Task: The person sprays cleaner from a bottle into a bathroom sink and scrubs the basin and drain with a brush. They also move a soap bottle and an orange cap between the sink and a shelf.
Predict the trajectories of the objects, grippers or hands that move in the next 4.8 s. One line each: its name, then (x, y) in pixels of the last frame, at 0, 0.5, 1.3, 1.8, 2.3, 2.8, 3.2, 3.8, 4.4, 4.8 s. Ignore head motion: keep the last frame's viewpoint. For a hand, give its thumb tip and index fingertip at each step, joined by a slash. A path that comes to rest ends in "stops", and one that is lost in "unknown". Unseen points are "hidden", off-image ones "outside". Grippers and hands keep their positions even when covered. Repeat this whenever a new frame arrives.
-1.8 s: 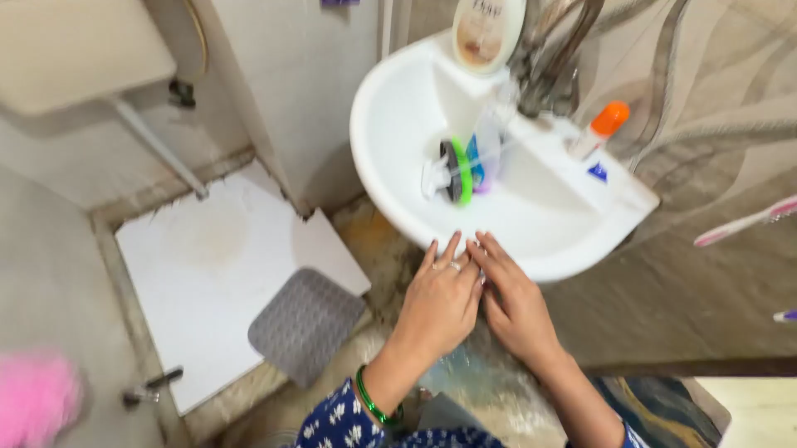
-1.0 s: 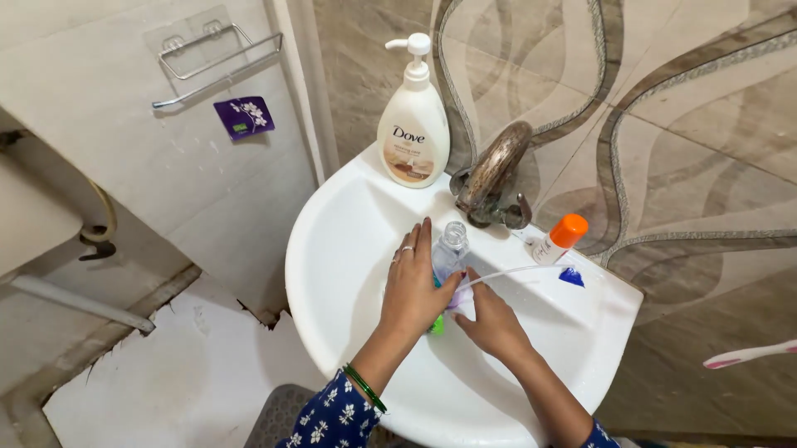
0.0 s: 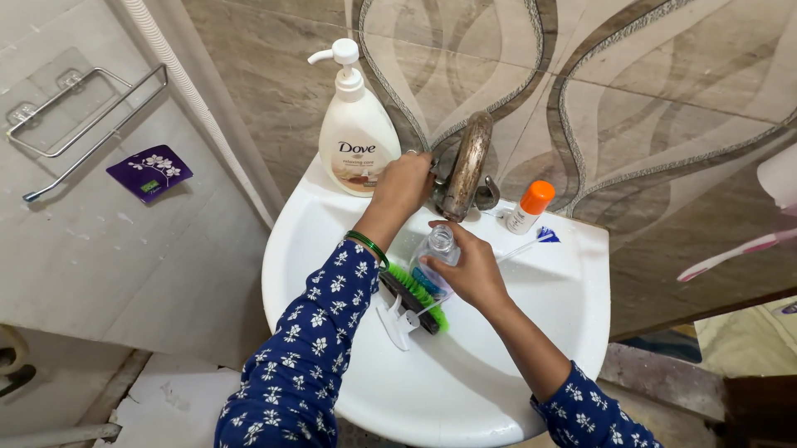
clear bottle of purple cleaner: (435, 263) (434, 268) (435, 269) (440, 278) (444, 282) stops
metal tap knob: (435, 172) (427, 178) (421, 185) (414, 180) (413, 181) (414, 179) stops
left hand: (428, 176)/(426, 165) (434, 176)/(438, 156) (421, 184)/(424, 175) (412, 188)/(418, 177) (412, 191)/(417, 180) (413, 192)/(416, 181) (414, 192)/(417, 182) (411, 194)/(422, 177) stops
right hand: (427, 260)/(438, 227) (426, 262)/(431, 231) (427, 271)/(426, 243) (425, 277)/(422, 243) (428, 276)/(427, 247) stops

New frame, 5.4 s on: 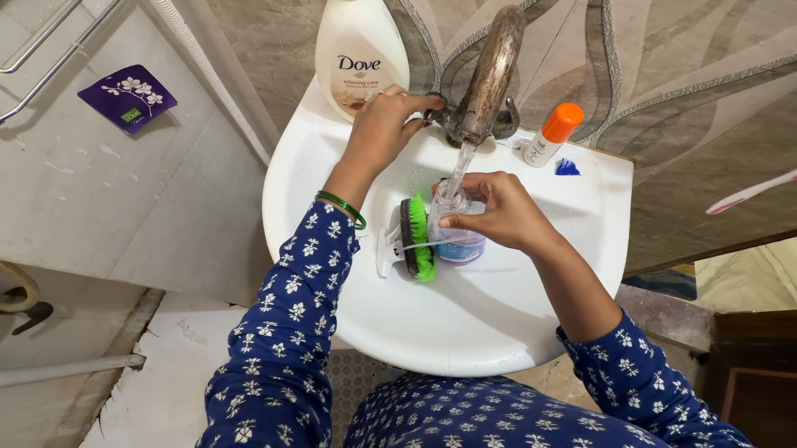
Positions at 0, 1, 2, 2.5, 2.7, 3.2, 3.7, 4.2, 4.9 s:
clear bottle of purple cleaner: (457, 231) (449, 237) (446, 237) (443, 250) (444, 250) (442, 253) (442, 243) (442, 231) (448, 239)
white trigger spray head with tube: (389, 250) (387, 255) (412, 224) (435, 200) (440, 196) (435, 193) (437, 194) (550, 117) (550, 42)
metal tap knob: (435, 108) (411, 120) stops
left hand: (424, 123)/(439, 101) (388, 266)/(386, 232) (417, 206)/(450, 186) (437, 207)/(454, 178) (444, 201)/(459, 171) (434, 209)/(420, 166) (444, 207)/(426, 156) (452, 208)/(444, 158) (455, 196)/(459, 165)
right hand: (443, 227)/(440, 197) (443, 224)/(436, 191) (453, 210)/(438, 181) (469, 195)/(438, 164) (450, 222)/(448, 156) (430, 231)/(435, 173) (452, 217)/(460, 167) (526, 162)/(515, 122) outside

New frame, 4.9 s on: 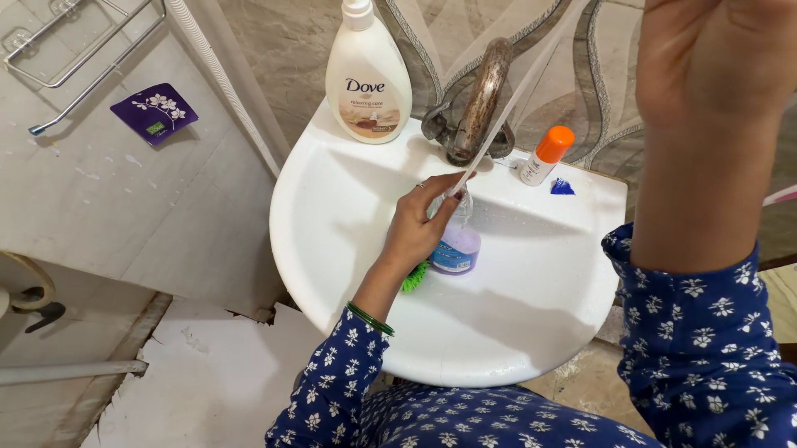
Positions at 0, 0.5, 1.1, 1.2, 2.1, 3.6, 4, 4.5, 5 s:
clear bottle of purple cleaner: (457, 239) (455, 237) (449, 239) (451, 241) (456, 242) (448, 246) (445, 247) (455, 259) hidden
white trigger spray head with tube: (548, 52) (558, 36) (492, 164) (483, 181) (450, 204) (451, 199) (447, 198) (462, 220) (445, 218)
left hand: (464, 199)/(467, 170) (453, 187)/(459, 162) (461, 217)/(450, 186) (461, 219)/(449, 189) (453, 222)/(430, 166) (454, 229)/(417, 161) (457, 225)/(415, 158) (455, 237)/(415, 168) (455, 241)/(445, 231)
right hand: outside outside/(677, 33) (464, 191)/(478, 153) (459, 203)/(470, 168) (430, 254)/(446, 168) (466, 216)/(467, 171) (481, 232)/(463, 185) (429, 222)/(440, 212) (412, 226)/(416, 224)

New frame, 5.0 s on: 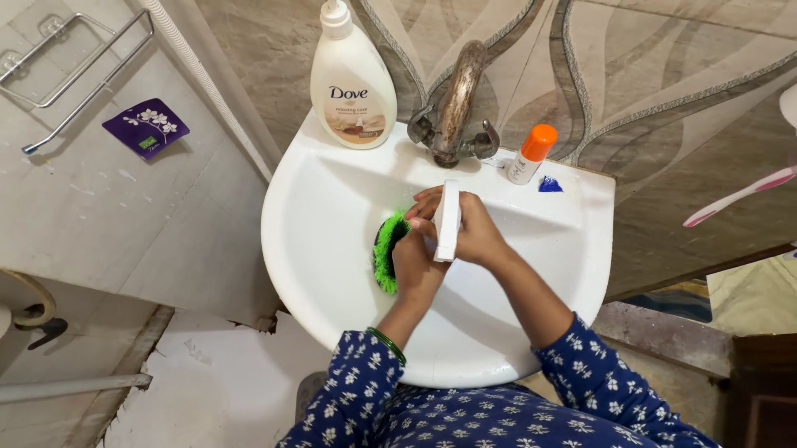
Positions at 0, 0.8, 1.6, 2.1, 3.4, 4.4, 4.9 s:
clear bottle of purple cleaner: hidden hidden (461, 276) (457, 275) (463, 227) (514, 231) (520, 228)
white trigger spray head with tube: (447, 221) (440, 235) (431, 243) (430, 238) (505, 181) (642, 130) (658, 136)
left hand: (457, 244)/(448, 233) (463, 249)/(457, 231) (458, 268)/(454, 227) (464, 257)/(461, 225) (454, 261)/(444, 201) (451, 237)/(453, 212) (457, 238)/(463, 220)
right hand: (414, 229)/(418, 228) (407, 246)/(429, 247) (428, 254)/(413, 243) (415, 255)/(402, 248) (452, 221)/(470, 198) (537, 184)/(540, 174) (562, 182)/(547, 183)

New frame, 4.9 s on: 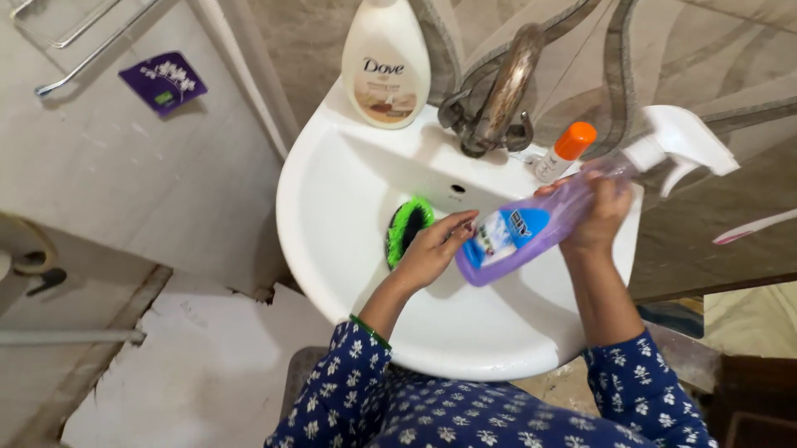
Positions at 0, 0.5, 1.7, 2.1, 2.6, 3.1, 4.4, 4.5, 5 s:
clear bottle of purple cleaner: (533, 227) (547, 222) (525, 220) (497, 250) (488, 262) (483, 263) (464, 237) (454, 236) (452, 214)
white trigger spray head with tube: (682, 139) (700, 127) (668, 121) (598, 136) (568, 157) (539, 192) (481, 176) (456, 181) (459, 162)
small white bottle with orange cap: (567, 149) (567, 149) (567, 149) (567, 149) (567, 149) (567, 149) (567, 149) (567, 149) (554, 132)
left hand: (469, 233)/(475, 216) (470, 220)/(476, 208) (466, 228)/(465, 200) (475, 227)/(479, 205) (495, 265)/(489, 218) (493, 293)/(483, 228) (482, 232)/(468, 200) (467, 218)/(451, 193) (464, 223)/(449, 193)
right hand: (580, 182)/(563, 183) (609, 172)/(598, 167) (570, 174)/(553, 169) (523, 201)/(522, 179) (506, 216)/(504, 199) (512, 262)/(483, 200) (467, 208)/(486, 157) (470, 216)/(490, 154) (524, 148)/(560, 129)

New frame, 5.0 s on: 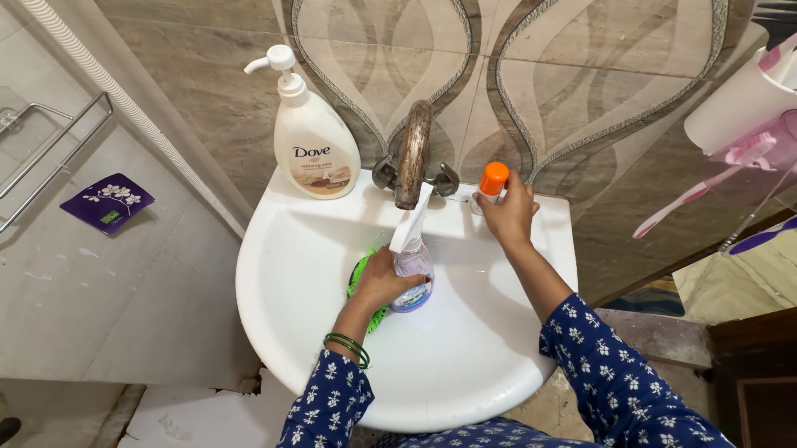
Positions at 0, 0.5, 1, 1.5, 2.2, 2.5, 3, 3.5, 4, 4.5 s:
clear bottle of purple cleaner: (412, 275) (407, 266) (394, 264) (394, 264) (394, 264) hidden hidden hidden hidden hidden
white trigger spray head with tube: (411, 224) (393, 216) (395, 219) hidden hidden hidden hidden hidden hidden hidden
small white bottle with orange cap: (489, 187) (455, 207) (449, 217) (421, 257) outside outside hidden hidden hidden hidden
left hand: (426, 282)/(408, 252) (427, 261)/(397, 234) (444, 269)/(420, 237) (425, 305)/(390, 257) outside outside unknown
right hand: (471, 199)/(500, 177) (438, 221)/(466, 191) (433, 231)/(453, 200) (409, 264)/(421, 231) outside outside unknown

